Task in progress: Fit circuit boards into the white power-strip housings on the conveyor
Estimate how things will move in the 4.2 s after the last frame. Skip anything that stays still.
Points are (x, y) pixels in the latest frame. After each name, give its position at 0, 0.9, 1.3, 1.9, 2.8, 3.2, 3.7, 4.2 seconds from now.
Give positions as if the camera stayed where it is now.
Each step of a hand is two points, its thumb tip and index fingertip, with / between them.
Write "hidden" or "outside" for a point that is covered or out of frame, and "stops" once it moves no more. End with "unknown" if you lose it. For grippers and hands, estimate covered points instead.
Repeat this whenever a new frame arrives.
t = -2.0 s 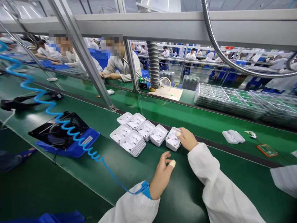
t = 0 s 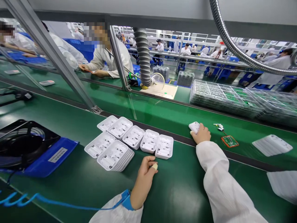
thin stack of white housings: (195, 128) (153, 187) (147, 166) (144, 165) (144, 165) hidden hidden hidden
orange-rimmed green circuit board: (230, 141) (214, 136) (207, 138) (224, 201) stops
thick stack of white housings: (272, 145) (272, 145) (272, 145) (242, 137) (183, 218) (140, 177) (139, 168) (137, 162)
thin stack of white housings: hidden hidden hidden hidden (226, 145) (226, 145) (226, 145) (197, 128)
left hand: (155, 165)/(155, 159) (147, 179)/(152, 166) (143, 162)/(142, 153) (175, 206)/(183, 189) (172, 207)/(172, 186) (137, 179)/(136, 167) (128, 178)/(128, 164) outside/(147, 205)
right hand: (193, 131)/(202, 124) (209, 137)/(217, 134) (205, 134)/(212, 133) (238, 143)/(251, 132) (188, 216)/(184, 182) (150, 167)/(149, 156) (147, 184)/(146, 166) (194, 133)/(201, 122)

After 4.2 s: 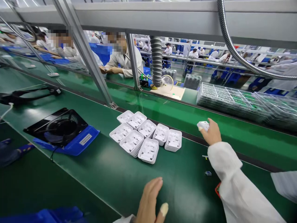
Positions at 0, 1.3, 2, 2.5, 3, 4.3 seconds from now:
orange-rimmed green circuit board: (219, 190) (219, 190) (219, 190) (192, 193) (190, 197) (185, 199)
thin stack of white housings: (203, 126) (137, 119) (149, 127) stops
left hand: (158, 202)/(159, 182) (147, 122)/(146, 121) (183, 172)/(184, 168) (195, 167)/(198, 164) (199, 177)/(203, 178) (193, 183)/(196, 182)
right hand: (200, 129)/(207, 121) outside (216, 194)/(213, 183) (210, 169)/(210, 170) (211, 173)/(207, 170) (205, 183)/(199, 183)

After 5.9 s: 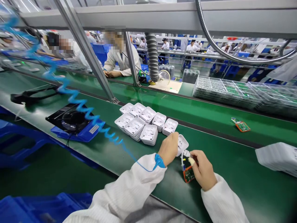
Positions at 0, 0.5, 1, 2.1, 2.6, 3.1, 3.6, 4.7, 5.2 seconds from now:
orange-rimmed green circuit board: (189, 173) (193, 174) (194, 171) (194, 154) (194, 154) (194, 154) (194, 154) hidden (192, 167)
white power-strip housing: (181, 144) (184, 157) (184, 152) (183, 144) (180, 136) (179, 151) (179, 154) (181, 153) (183, 152)
orange-rimmed green circuit board: (242, 126) (242, 126) (242, 126) (211, 117) (216, 127) (216, 141) stops
left hand: (175, 141)/(179, 137) (184, 153)/(186, 148) (185, 152)/(187, 147) (181, 151)/(184, 149) (182, 145)/(185, 147) (182, 146)/(185, 148) (181, 147)/(185, 148) (181, 147)/(186, 146) (181, 148)/(188, 148)
right hand: (192, 159)/(190, 155) (191, 156)/(188, 152) (191, 154)/(189, 151) (207, 122)/(213, 117) (211, 130)/(217, 124) (184, 155)/(183, 156) (185, 155)/(184, 156) (186, 159)/(187, 159) (186, 160)/(185, 154)

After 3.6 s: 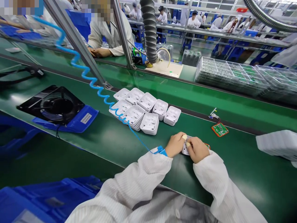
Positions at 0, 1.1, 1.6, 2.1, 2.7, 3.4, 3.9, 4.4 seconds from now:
orange-rimmed green circuit board: (207, 147) hidden (210, 166) (201, 86) stops
white power-strip housing: (187, 146) (190, 146) (193, 146) (210, 85) stops
orange-rimmed green circuit board: (220, 129) (220, 129) (220, 129) (220, 129) (220, 129) (195, 160) (196, 157) (193, 159)
left hand: (184, 136)/(188, 137) (185, 137)/(190, 135) (185, 137)/(192, 137) (178, 129)/(179, 124) (187, 140)/(189, 137) (195, 140)/(193, 139) (197, 144)/(200, 144) (196, 148)/(199, 148)
right hand: (188, 144)/(187, 144) (188, 147)/(190, 148) (189, 149)/(188, 142) (208, 106)/(208, 105) (215, 141)/(215, 134) (210, 141)/(208, 141) (209, 147)/(205, 146) (205, 148)/(200, 148)

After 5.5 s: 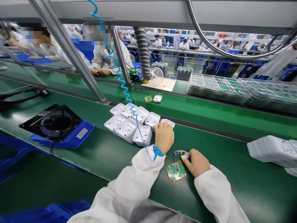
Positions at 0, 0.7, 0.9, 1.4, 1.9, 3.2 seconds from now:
orange-rimmed green circuit board: (176, 171) (190, 180) (189, 175) (189, 172) (190, 167) (197, 156)
white power-strip housing: (167, 124) (170, 155) (172, 152) (181, 159) (178, 160) (179, 157)
left hand: (172, 131)/(172, 131) (165, 148)/(164, 148) (165, 147)/(167, 145) (177, 157)/(181, 147) (176, 152)/(179, 150) (175, 149)/(179, 147)
right hand: (185, 155)/(190, 157) (191, 156)/(190, 154) (188, 159)/(186, 154) (190, 156)/(183, 151) (191, 154)/(189, 149) (180, 156)/(180, 157)

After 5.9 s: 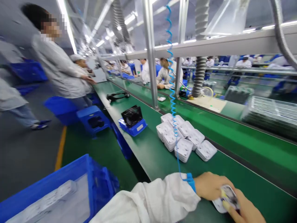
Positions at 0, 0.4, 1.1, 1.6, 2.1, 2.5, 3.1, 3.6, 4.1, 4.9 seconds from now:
orange-rimmed green circuit board: hidden (239, 219) (241, 214) (253, 208) (262, 148) (264, 140) stops
white power-strip housing: (225, 199) (230, 174) (231, 179) (238, 175) (270, 140) (271, 134) stops
white power-strip housing: hidden hidden hidden hidden (207, 147) (209, 146) (226, 175) (229, 174) stops
left hand: (222, 193)/(236, 191) (219, 182)/(234, 184) (219, 181)/(230, 176) (225, 184)/(231, 174) (222, 179)/(228, 171) (215, 163)/(218, 158) (226, 189)/(229, 190) (243, 207)/(259, 202) (251, 194)/(260, 190) (240, 189)/(251, 191)
right hand: (226, 201)/(225, 195) (227, 195)/(228, 190) (226, 194)/(226, 186) (228, 192)/(230, 190) (272, 152)/(275, 152) (222, 193)/(218, 184) (237, 187)/(233, 178) (234, 178)/(231, 171) (233, 176)/(230, 164) (231, 173)/(228, 168)

